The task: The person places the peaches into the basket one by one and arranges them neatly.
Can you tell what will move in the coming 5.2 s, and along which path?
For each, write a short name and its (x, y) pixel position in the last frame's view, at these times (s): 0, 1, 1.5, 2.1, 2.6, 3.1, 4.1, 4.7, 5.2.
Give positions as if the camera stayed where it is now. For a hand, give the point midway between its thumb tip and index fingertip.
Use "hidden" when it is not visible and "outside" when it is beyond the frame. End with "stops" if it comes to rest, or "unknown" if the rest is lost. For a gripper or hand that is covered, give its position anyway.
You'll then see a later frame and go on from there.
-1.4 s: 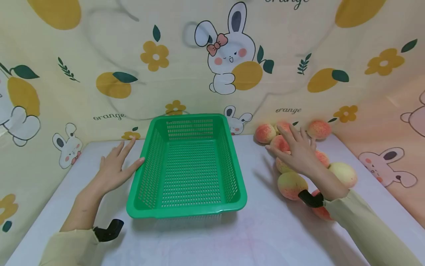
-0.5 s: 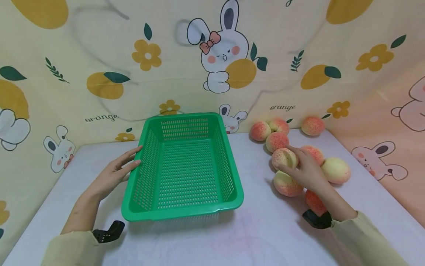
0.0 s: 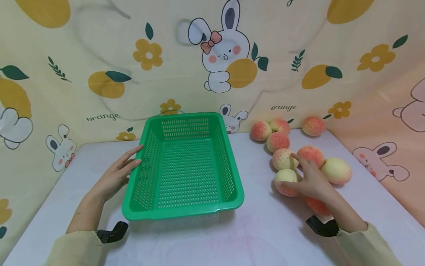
pale yellow and pink peach: (288, 183) (272, 182) (258, 168) (242, 144) (223, 130) (199, 122) (183, 132) (185, 141) (181, 142)
right hand: (288, 167) (271, 171) (259, 159) (243, 134) (225, 121) (201, 113) (189, 123) (193, 132) (194, 131)

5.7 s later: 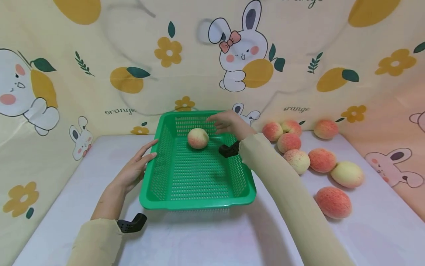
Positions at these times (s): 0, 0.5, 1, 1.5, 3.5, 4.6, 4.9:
pale speckled peach: (297, 162) (297, 162) (297, 162) (297, 162) (294, 162) (241, 117) (229, 115)
right hand: (214, 120) (230, 120) (250, 125) (269, 134) (295, 155) (245, 110) (232, 108)

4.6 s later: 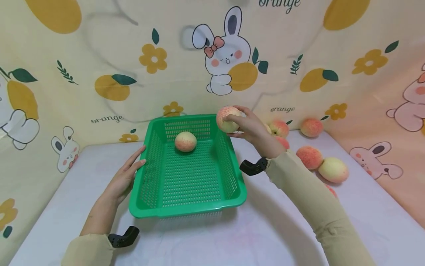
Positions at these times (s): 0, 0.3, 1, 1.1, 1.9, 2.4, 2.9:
pale speckled peach: (228, 120) (217, 118) (203, 126) (203, 128) (195, 135) (196, 140) (197, 140)
right hand: (233, 112) (220, 111) (206, 120) (205, 122) (200, 130) (199, 131) (209, 123)

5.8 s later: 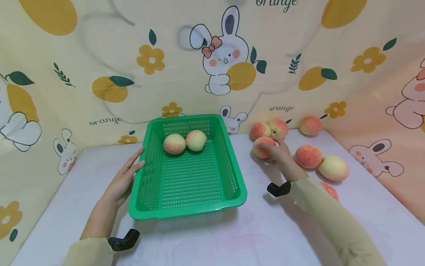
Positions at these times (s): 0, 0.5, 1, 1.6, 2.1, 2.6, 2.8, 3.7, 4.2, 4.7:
reddish pink peach: (264, 148) (253, 136) (235, 125) (212, 129) (197, 139) (181, 148) (177, 151) (170, 160) stops
right hand: (267, 140) (257, 127) (239, 118) (216, 123) (198, 134) (183, 144) (182, 144) (176, 150) (181, 143) (191, 132)

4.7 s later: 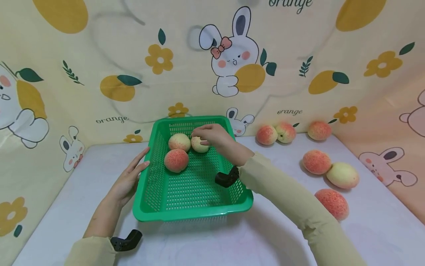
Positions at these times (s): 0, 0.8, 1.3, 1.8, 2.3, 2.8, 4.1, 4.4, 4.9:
red and yellow peach: (266, 134) (266, 134) (266, 134) (266, 134) (266, 134) (266, 134) (261, 135) (259, 138) (256, 134)
right hand: (196, 133) (230, 120) (250, 116) (263, 121) (271, 125) (273, 129) (268, 131) (264, 132) (262, 127)

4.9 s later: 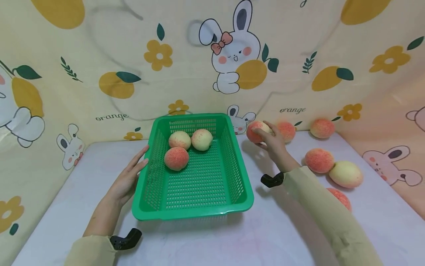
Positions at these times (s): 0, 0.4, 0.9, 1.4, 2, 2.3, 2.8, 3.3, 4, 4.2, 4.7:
red and yellow peach: (258, 132) (251, 124) (238, 119) (220, 123) (203, 139) (201, 143) (198, 151) (199, 156) stops
right hand: (263, 125) (255, 116) (242, 110) (223, 115) (204, 132) (201, 138) (198, 146) (199, 146) (206, 139) (211, 138) (227, 131)

